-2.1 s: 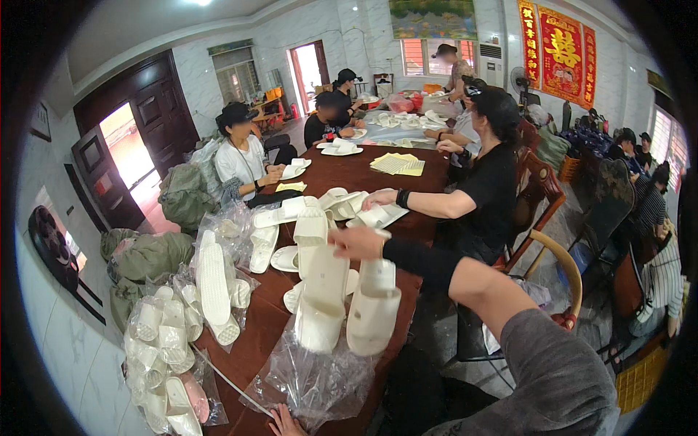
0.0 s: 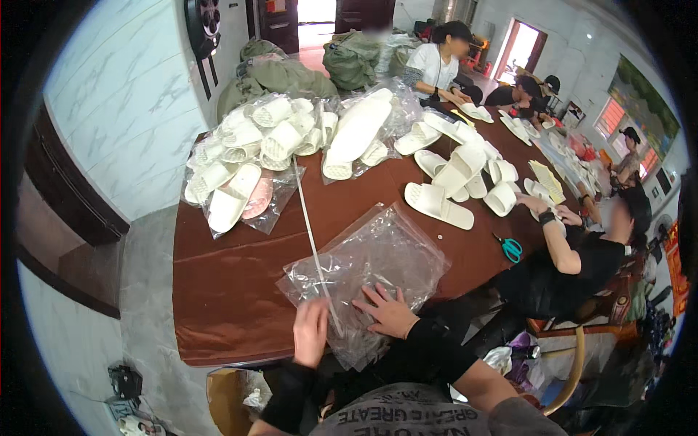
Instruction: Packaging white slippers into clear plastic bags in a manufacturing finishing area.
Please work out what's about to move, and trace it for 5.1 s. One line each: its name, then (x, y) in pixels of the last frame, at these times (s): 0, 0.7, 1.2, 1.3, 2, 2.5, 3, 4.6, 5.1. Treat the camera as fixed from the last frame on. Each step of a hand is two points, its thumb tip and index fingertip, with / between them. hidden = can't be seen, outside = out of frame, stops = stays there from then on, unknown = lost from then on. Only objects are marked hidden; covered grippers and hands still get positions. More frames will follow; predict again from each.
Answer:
clear plastic bag: (365, 281) (366, 266) (371, 262) stops
left hand: (327, 314)/(326, 302) (291, 255)/(290, 236) (326, 278)/(315, 256) (322, 280)/(312, 259) (298, 265)/(287, 248) (310, 304)/(308, 277) (302, 311)/(295, 278) (358, 292)/(366, 286) (351, 291)/(353, 281)
right hand: (371, 328)/(357, 300) (369, 312)/(360, 282) (451, 273)/(453, 251) (465, 266)/(465, 249) (469, 330)/(470, 321) (376, 435)/(374, 435) outside (431, 365)/(432, 360) (426, 368)/(427, 364)

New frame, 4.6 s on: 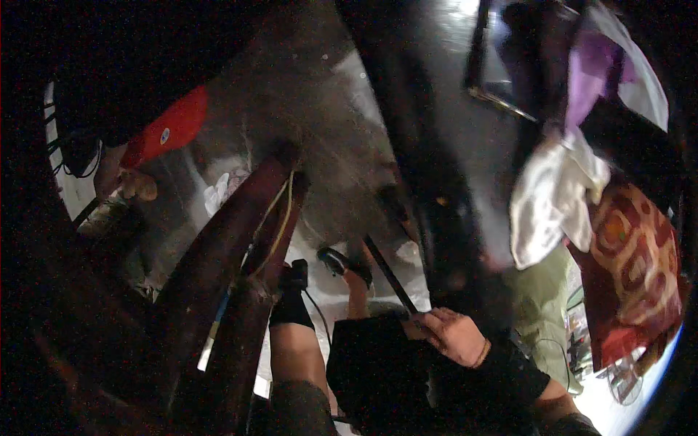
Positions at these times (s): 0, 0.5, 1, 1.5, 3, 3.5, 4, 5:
white mesh garment: hidden hidden (290, 293) outside hidden hidden hidden hidden
left hand: (268, 251)/(257, 237) (268, 276)/(252, 272) (284, 306)/(272, 308) outside unknown
right hand: (423, 335)/(415, 316) (424, 329)/(417, 315) (421, 315)/(415, 296) (438, 431)/(414, 425) unknown

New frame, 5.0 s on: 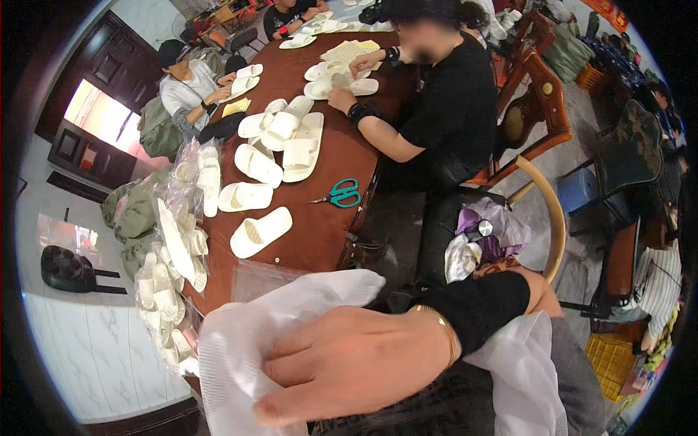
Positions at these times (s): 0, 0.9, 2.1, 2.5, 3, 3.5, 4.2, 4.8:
white mesh garment: (262, 332) (325, 378) (395, 376) (424, 330) hidden hidden hidden hidden
left hand: (248, 356)/(249, 344) outside (344, 315)/(331, 308) (385, 310)/(382, 295) (356, 327)/(369, 303) (321, 362)/(322, 354) (380, 408)/(383, 405) (274, 365)/(260, 371)
right hand: (302, 408)/(272, 392) (622, 325)/(617, 306) (371, 318)/(360, 318) (532, 169)/(506, 153) (646, 311)/(636, 305) (418, 241)/(406, 243) (336, 249)/(337, 244) (360, 219)/(352, 217)

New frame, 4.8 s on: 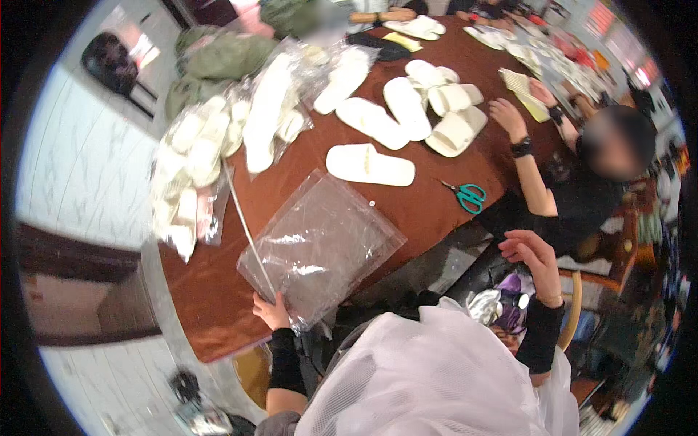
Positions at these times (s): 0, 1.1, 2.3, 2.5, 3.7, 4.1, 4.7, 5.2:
left hand: (275, 293)/(254, 291) (485, 395)/(496, 383) (296, 255)/(308, 239) (265, 280)/(268, 268) (245, 228)/(249, 220) (248, 237)/(253, 228) (208, 268)/(211, 263) (261, 166)/(245, 141)
right hand: (520, 244)/(509, 235) (387, 242)/(384, 223) unknown

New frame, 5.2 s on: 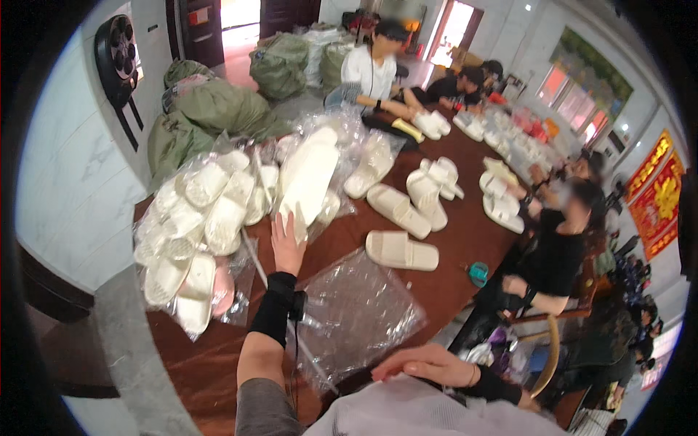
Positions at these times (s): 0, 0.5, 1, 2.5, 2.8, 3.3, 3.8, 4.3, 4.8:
pair of white slippers: (309, 180) (305, 155) (357, 279) (352, 318) (352, 315) (348, 317) (456, 217) (423, 224) (423, 224)
clear plastic bag: (312, 180) (308, 156) (358, 288) (348, 321) (348, 316) (346, 317) (351, 322) stops
pair of white slippers: (370, 166) (370, 166) (370, 166) (370, 166) (370, 166) (370, 166) (370, 166) (370, 166) (387, 176)
left hand: (301, 242)/(291, 212) (271, 192)/(264, 177) (276, 295)/(271, 274) (305, 350)/(292, 333) (308, 338)/(290, 324) (306, 340)/(286, 326) (309, 340)/(290, 325) (310, 347)/(289, 332) (307, 341)/(288, 327)
right hand: (404, 370)/(380, 370) (426, 326)/(406, 332) (420, 283)/(412, 270) (395, 316)/(393, 305) (390, 305)/(392, 295) (373, 296)/(371, 288) (482, 205)/(485, 201) (373, 202)/(367, 193) (392, 140)/(395, 138)

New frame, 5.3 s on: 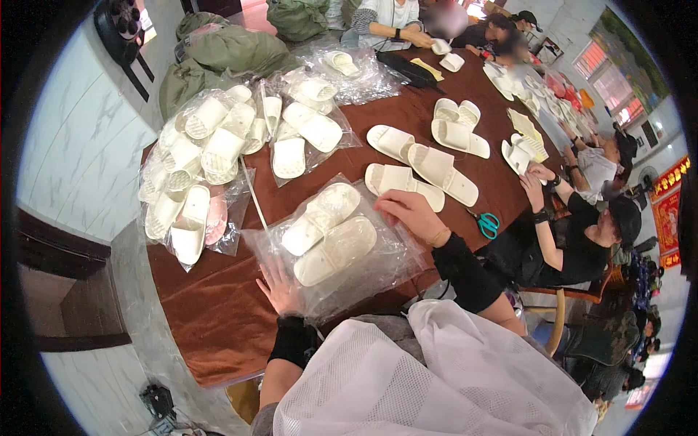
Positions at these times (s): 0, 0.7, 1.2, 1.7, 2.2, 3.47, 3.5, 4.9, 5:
pair of white slippers: (328, 234) (330, 234) (365, 218) (457, 173) (393, 225) (424, 200) (419, 202) (455, 114) (455, 114)
clear plastic bag: (327, 242) (332, 245) (357, 219) (444, 162) (335, 257) (314, 257) (309, 261) (303, 248) (305, 248)
left hand: (294, 276)/(277, 258) (294, 277)/(276, 258) (295, 274)/(277, 258) (296, 274)/(275, 258) (287, 278)/(274, 262) (281, 283)/(290, 281) (282, 281)/(292, 278) (282, 281)/(287, 269) (285, 280)/(292, 269)
right hand: (381, 211)/(375, 213) (381, 212)/(380, 216) (428, 169)/(423, 167) (450, 163)/(432, 151) (436, 300)/(386, 299) (439, 188)/(436, 190) (448, 176)/(446, 177) (351, 226)/(350, 221) (384, 207)/(386, 204)

